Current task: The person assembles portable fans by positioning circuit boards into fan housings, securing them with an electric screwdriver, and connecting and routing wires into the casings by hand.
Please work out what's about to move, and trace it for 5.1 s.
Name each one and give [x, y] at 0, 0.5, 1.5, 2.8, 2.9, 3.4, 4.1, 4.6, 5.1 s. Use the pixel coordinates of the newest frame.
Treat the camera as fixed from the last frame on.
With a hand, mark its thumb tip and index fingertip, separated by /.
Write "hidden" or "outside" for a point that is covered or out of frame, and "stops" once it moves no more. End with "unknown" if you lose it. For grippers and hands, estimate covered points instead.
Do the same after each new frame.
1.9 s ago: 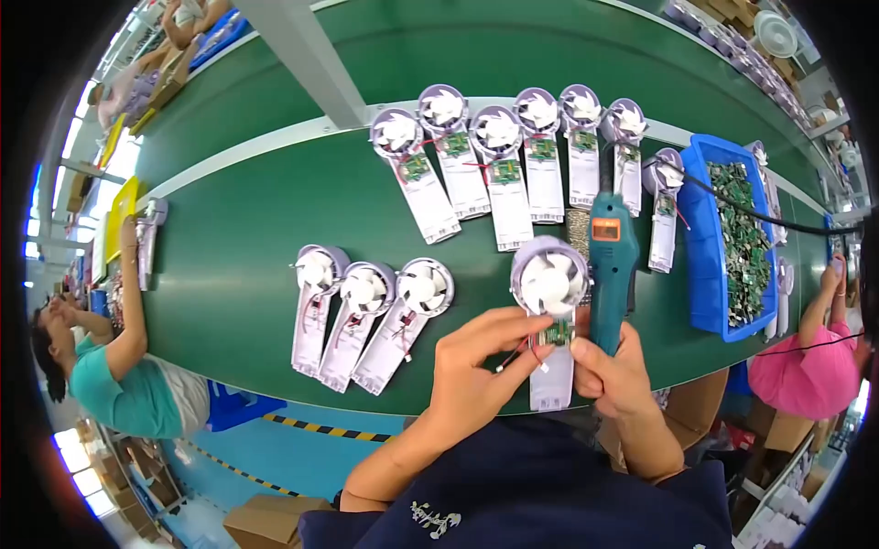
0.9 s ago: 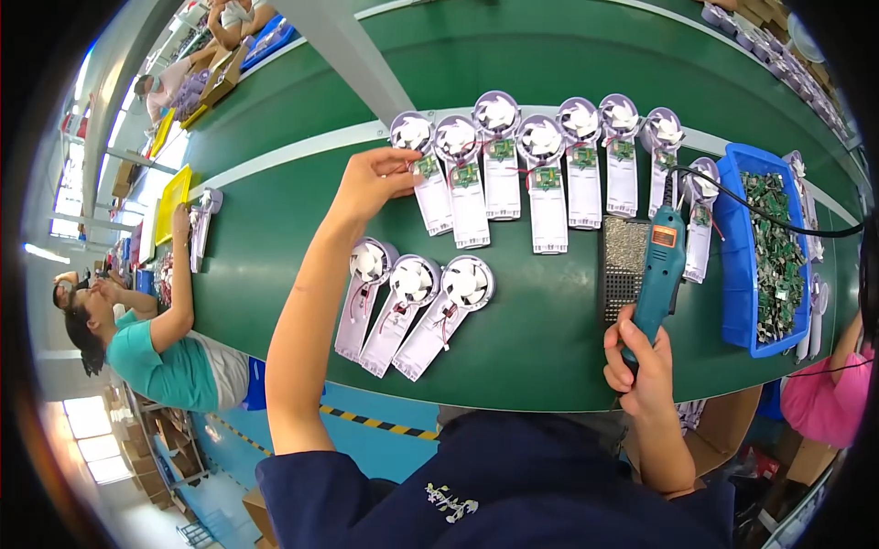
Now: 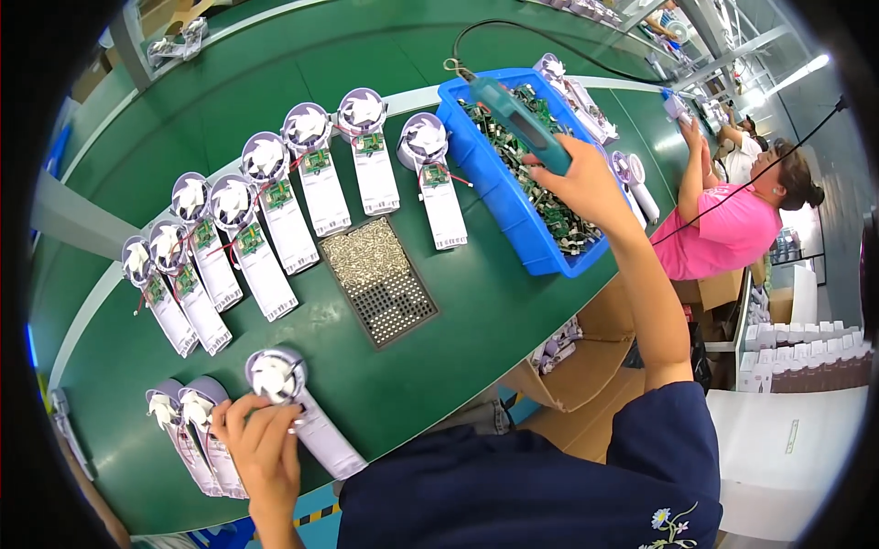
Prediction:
teal electric screwdriver: [522, 126] [539, 131] [407, 311] [406, 351] [407, 357] [496, 277] [332, 371] [329, 361] [341, 332]
lilac portable fan housing: [301, 408] [320, 395] [318, 378] [318, 378] [318, 378] [318, 378] [337, 403] [338, 404] [332, 392]
small green circuit board: hidden [521, 191] [393, 402] [405, 426] [407, 434] [444, 360] [382, 384] [343, 398] [344, 392]
left hand: [290, 428]/[291, 414] [326, 430]/[310, 400] [381, 410]/[348, 366] [405, 430]/[368, 410] [406, 437]/[365, 417] [312, 434]/[262, 403] [324, 392]/[315, 385] [322, 389]/[310, 379] [329, 396]/[319, 392]
right hand: [536, 173]/[535, 158] [534, 193]/[536, 173] [399, 399]/[388, 378] [422, 432]/[392, 408] [423, 439]/[393, 413] [452, 378]/[440, 341] [368, 411]/[353, 376] [365, 404]/[354, 369] [354, 391]/[362, 375]

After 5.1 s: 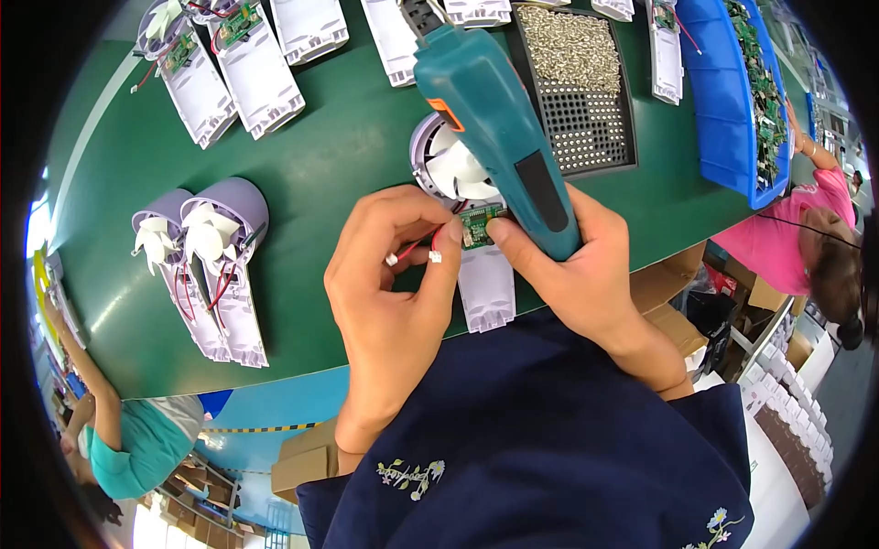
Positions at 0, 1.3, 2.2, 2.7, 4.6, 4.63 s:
teal electric screwdriver: [497, 137] [814, 228] [787, 257] [793, 308] [603, 120] [599, 119]
lilac portable fan housing: [474, 222] [486, 199] [501, 190] [493, 191] [530, 186] [525, 194]
small green circuit board: [478, 225] [507, 207] [519, 196] [500, 200] [538, 197] [534, 203]
left hand: [453, 227]/[442, 217] [465, 236]/[458, 199] [474, 229]/[463, 191] [487, 223]/[483, 184] [511, 220]/[510, 178] [508, 221]/[509, 179]
right hand: [493, 228]/[506, 207] [836, 309]/[776, 203] [784, 318]/[729, 198] [792, 387]/[769, 282] [551, 209]/[548, 182] [550, 210]/[547, 183]

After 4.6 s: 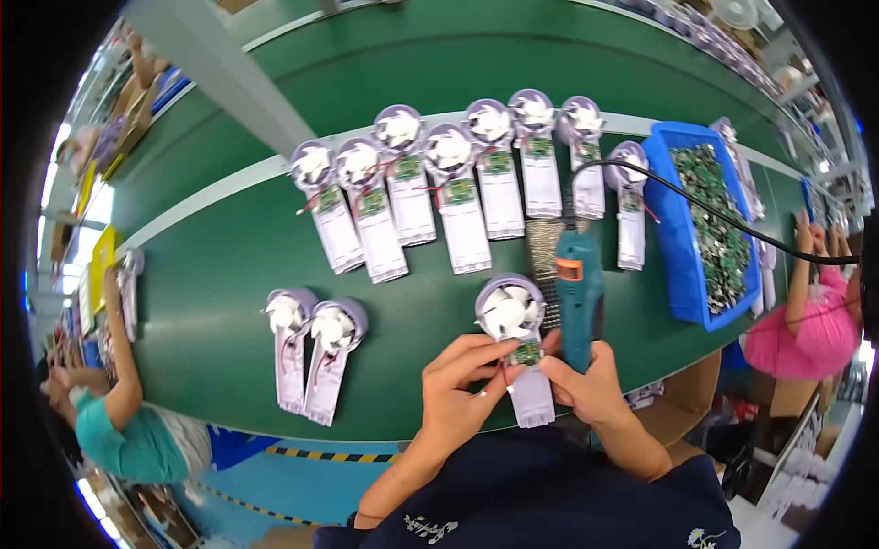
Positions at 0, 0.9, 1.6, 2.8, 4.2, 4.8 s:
teal electric screwdriver: [578, 295] [586, 296] [574, 290] [741, 192] [565, 302] [567, 308]
lilac portable fan housing: [521, 349] [282, 222] stops
lilac portable fan housing: [330, 358] [330, 358] [304, 367] [437, 344] [445, 347] [445, 347]
small green circuit board: [526, 354] [281, 219] stops
left hand: [514, 367]/[515, 340] [276, 227]/[274, 209] [297, 393]/[277, 364] [431, 356]/[435, 344] [546, 366]/[549, 341] [540, 363]/[537, 359]
right hand: [542, 360]/[543, 342] [555, 348]/[548, 338] [555, 354]/[547, 340] [719, 229]/[725, 223] [559, 354]/[549, 352] [560, 374]/[542, 361]

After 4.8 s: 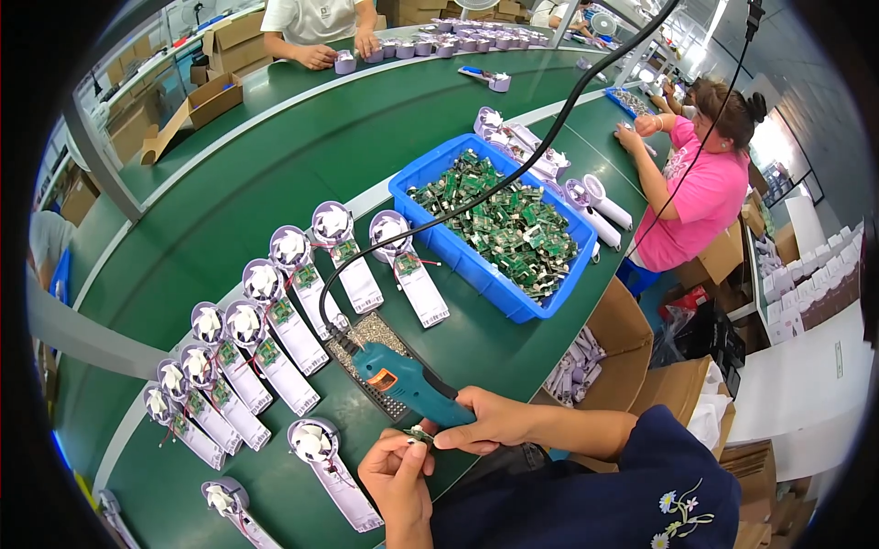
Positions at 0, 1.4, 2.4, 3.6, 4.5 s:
teal electric screwdriver: [412, 387] [395, 383] [340, 438] [341, 418] [341, 413]
lilac portable fan housing: [332, 471] [339, 469] [356, 471] [346, 466] [342, 462]
small green circuit board: [420, 435] [401, 450] [360, 465] stops
left hand: [418, 443]/[412, 441] [352, 472]/[342, 453] [346, 467]/[337, 467] stops
right hand: [437, 443]/[424, 438] [412, 467]/[395, 436] [379, 474]/[362, 445] [366, 462]/[375, 452] [360, 463]/[371, 452]

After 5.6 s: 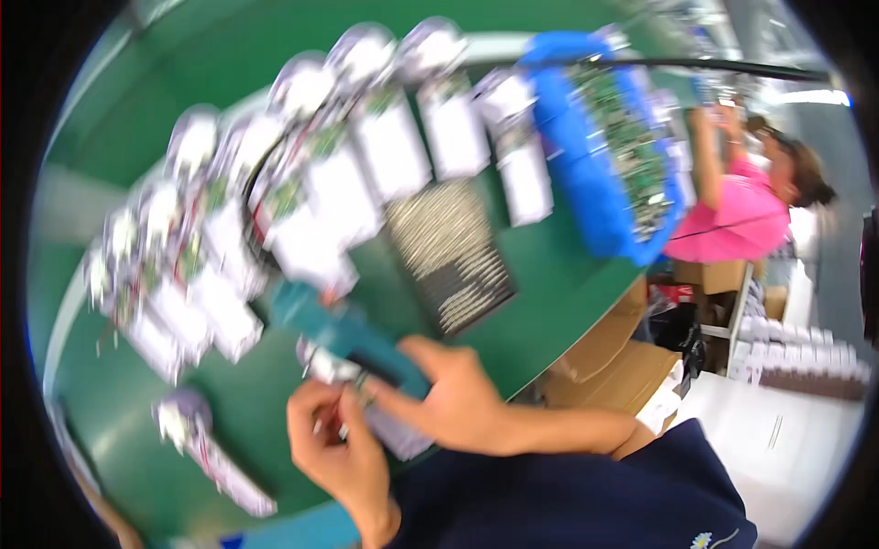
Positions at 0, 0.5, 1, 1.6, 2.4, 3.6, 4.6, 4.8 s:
teal electric screwdriver: [350, 339] [345, 330] [352, 328] [683, 283] [656, 277] [650, 271] [580, 436] [567, 453]
lilac portable fan housing: [364, 398] [363, 375] [366, 378] [398, 356] [391, 357] [392, 357] [421, 350] [422, 352]
small green circuit board: hidden [359, 378] [362, 382] [406, 361] [404, 365] [404, 362] [427, 354] [428, 356]
left hand: [351, 390]/[338, 389] [337, 377]/[333, 370] [364, 390]/[349, 372] [403, 380]/[385, 358] [406, 385]/[379, 364] [406, 382]/[380, 363] [430, 371]/[410, 346] [431, 372]/[413, 349]
right hand: [376, 386]/[391, 363] [371, 379]/[382, 360] [374, 381]/[383, 355] [729, 330]/[638, 272] [705, 322]/[618, 265] [701, 315]/[605, 263] [600, 478]/[525, 424] [596, 483]/[517, 428]

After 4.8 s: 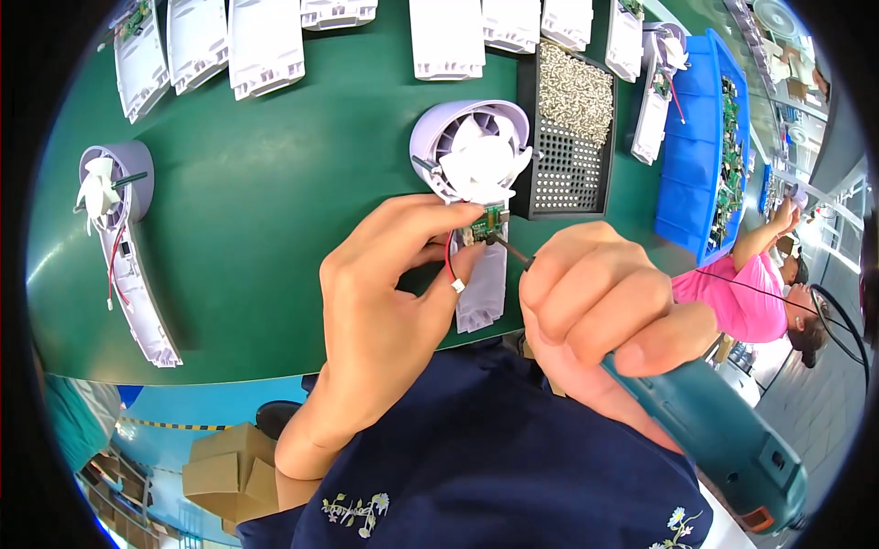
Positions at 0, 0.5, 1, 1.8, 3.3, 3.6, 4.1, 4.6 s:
teal electric screwdriver: [687, 405] [700, 258] [531, 184] [499, 170] [496, 40] [518, 64] [543, 69] [758, 146]
lilac portable fan housing: [478, 215] [466, 238] [460, 236] [426, 216] hidden hidden [160, 2] [160, 2]
lilac portable fan housing: [124, 251] [124, 251] [124, 251] [124, 251] [124, 251] [124, 251] [137, 226] [142, 217]
small green circuit board: [483, 224] [471, 257] [468, 248] [430, 234] hidden hidden outside outside
left hand: [471, 248]/[472, 205] [471, 278]/[470, 235] [445, 258]/[442, 222] [359, 237]/[377, 225] unknown
right hand: [686, 457]/[644, 350] [662, 315]/[598, 227] [490, 274]/[475, 220] [445, 255]/[432, 217] [406, 106]/[401, 104] [443, 112]/[435, 107] [452, 125]/[441, 115] [722, 189]/[721, 171]

